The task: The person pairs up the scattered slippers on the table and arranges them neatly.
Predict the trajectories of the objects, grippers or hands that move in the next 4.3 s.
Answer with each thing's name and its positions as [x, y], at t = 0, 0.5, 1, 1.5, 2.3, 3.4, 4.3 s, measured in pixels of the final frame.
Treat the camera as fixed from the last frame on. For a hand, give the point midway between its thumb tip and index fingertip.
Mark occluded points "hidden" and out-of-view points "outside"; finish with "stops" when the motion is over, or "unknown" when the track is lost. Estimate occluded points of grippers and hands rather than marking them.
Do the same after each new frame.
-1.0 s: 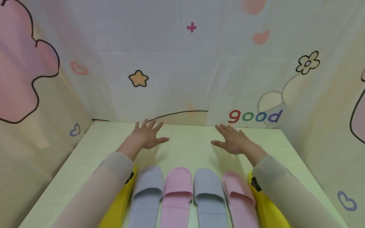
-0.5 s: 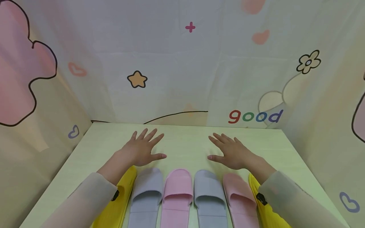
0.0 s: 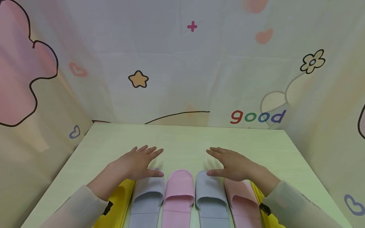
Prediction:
gray slipper: [147, 203] [147, 203] [146, 203] [146, 203] [147, 198] [149, 192] [151, 184]
gray slipper: [212, 205] [212, 205] [212, 205] [212, 203] [212, 200] [211, 193] [210, 188]
left hand: [166, 158] [162, 176] [158, 181] [158, 181] [159, 176] [162, 168] [164, 161]
right hand: [208, 158] [205, 173] [206, 183] unknown

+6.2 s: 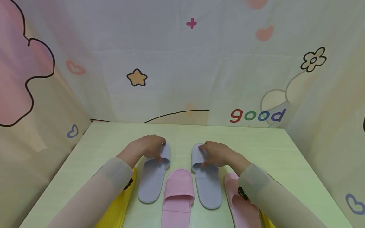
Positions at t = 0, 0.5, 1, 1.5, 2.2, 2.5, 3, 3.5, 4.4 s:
gray slipper: [154, 171] [155, 169] [156, 167] [158, 164] [161, 158] [161, 157] [163, 153] [164, 150] [165, 148]
gray slipper: [206, 174] [206, 172] [206, 169] [205, 165] [204, 160] [204, 158] [203, 155] [202, 151] [202, 148]
left hand: [166, 150] [167, 148] [168, 146] [169, 144] [171, 140] [172, 138] [173, 135] [174, 133] [175, 131]
right hand: [201, 154] [201, 151] [201, 149] [200, 147] [200, 141] [200, 140] [200, 137] [200, 134] [199, 132]

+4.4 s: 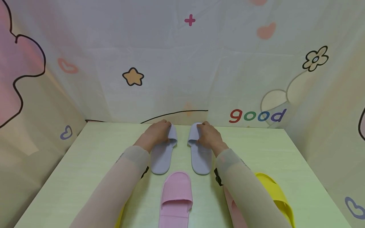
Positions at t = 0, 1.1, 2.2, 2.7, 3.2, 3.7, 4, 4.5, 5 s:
left hand: [173, 132] [172, 130] [173, 129] [174, 128] [175, 128] [176, 130] [177, 132] [178, 139] [180, 150]
right hand: [198, 132] [198, 133] [200, 131] [199, 130] [200, 129] [203, 128] [207, 130] [213, 137] [215, 145]

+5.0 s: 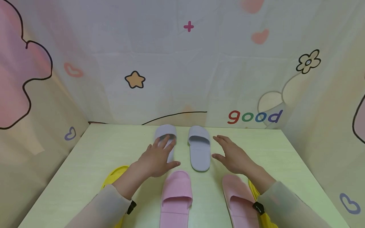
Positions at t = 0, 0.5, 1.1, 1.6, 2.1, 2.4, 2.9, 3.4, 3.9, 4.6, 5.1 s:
pink slipper: [176, 205] [176, 205] [176, 205] [176, 205] [176, 205] [177, 205] [178, 204] [182, 204] [191, 205] [202, 206] [208, 206]
pink slipper: [241, 205] [241, 205] [241, 205] [241, 205] [241, 205] [239, 199] stops
left hand: [180, 149] [180, 159] [181, 172] [184, 178] [189, 188] [189, 191] [188, 196] [192, 195] [200, 197] [211, 198] [217, 197]
right hand: [214, 144] [217, 151] [218, 162] [220, 172] [221, 187] [222, 189] [222, 190] [223, 188] [224, 187] [224, 186] [226, 185]

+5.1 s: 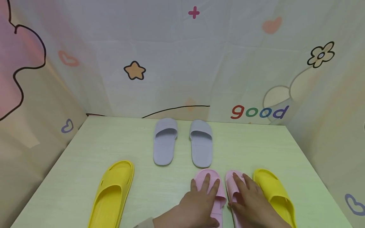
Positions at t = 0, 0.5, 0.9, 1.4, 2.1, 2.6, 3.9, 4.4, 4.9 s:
pink slipper: [209, 203] [215, 201] [219, 199] [223, 198] [223, 197] [223, 197] [224, 189] [225, 185] [226, 179]
pink slipper: [243, 203] [246, 202] [248, 201] [251, 200] [252, 201] [252, 200] [253, 193] [253, 191] [253, 183]
yellow slipper: [276, 199] [278, 199] [281, 198] [285, 198] [287, 202] stops
left hand: [218, 195] [224, 193] [228, 192] [232, 190] [237, 199] [240, 201] [235, 196] [235, 193] [234, 185]
right hand: [228, 183] [230, 182] [233, 181] [237, 180] [239, 194] [240, 201] [241, 198] [243, 196] [246, 188]

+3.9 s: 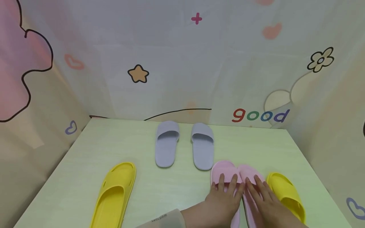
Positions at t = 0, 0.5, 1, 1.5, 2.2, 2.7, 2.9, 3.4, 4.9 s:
pink slipper: [226, 191] [226, 187] [228, 181] [228, 175] [228, 166] [228, 161] [227, 159] [226, 152] [220, 149]
pink slipper: [254, 196] [254, 194] [254, 186] [254, 180] [252, 171] [252, 165] [251, 163] [249, 158] [242, 151]
left hand: [236, 199] [237, 196] [235, 187] [235, 181] [235, 172] [234, 165] [234, 163] [233, 156] [227, 153]
right hand: [242, 200] [244, 199] [248, 190] [248, 183] [248, 174] [247, 168] [247, 165] [245, 160] [238, 153]

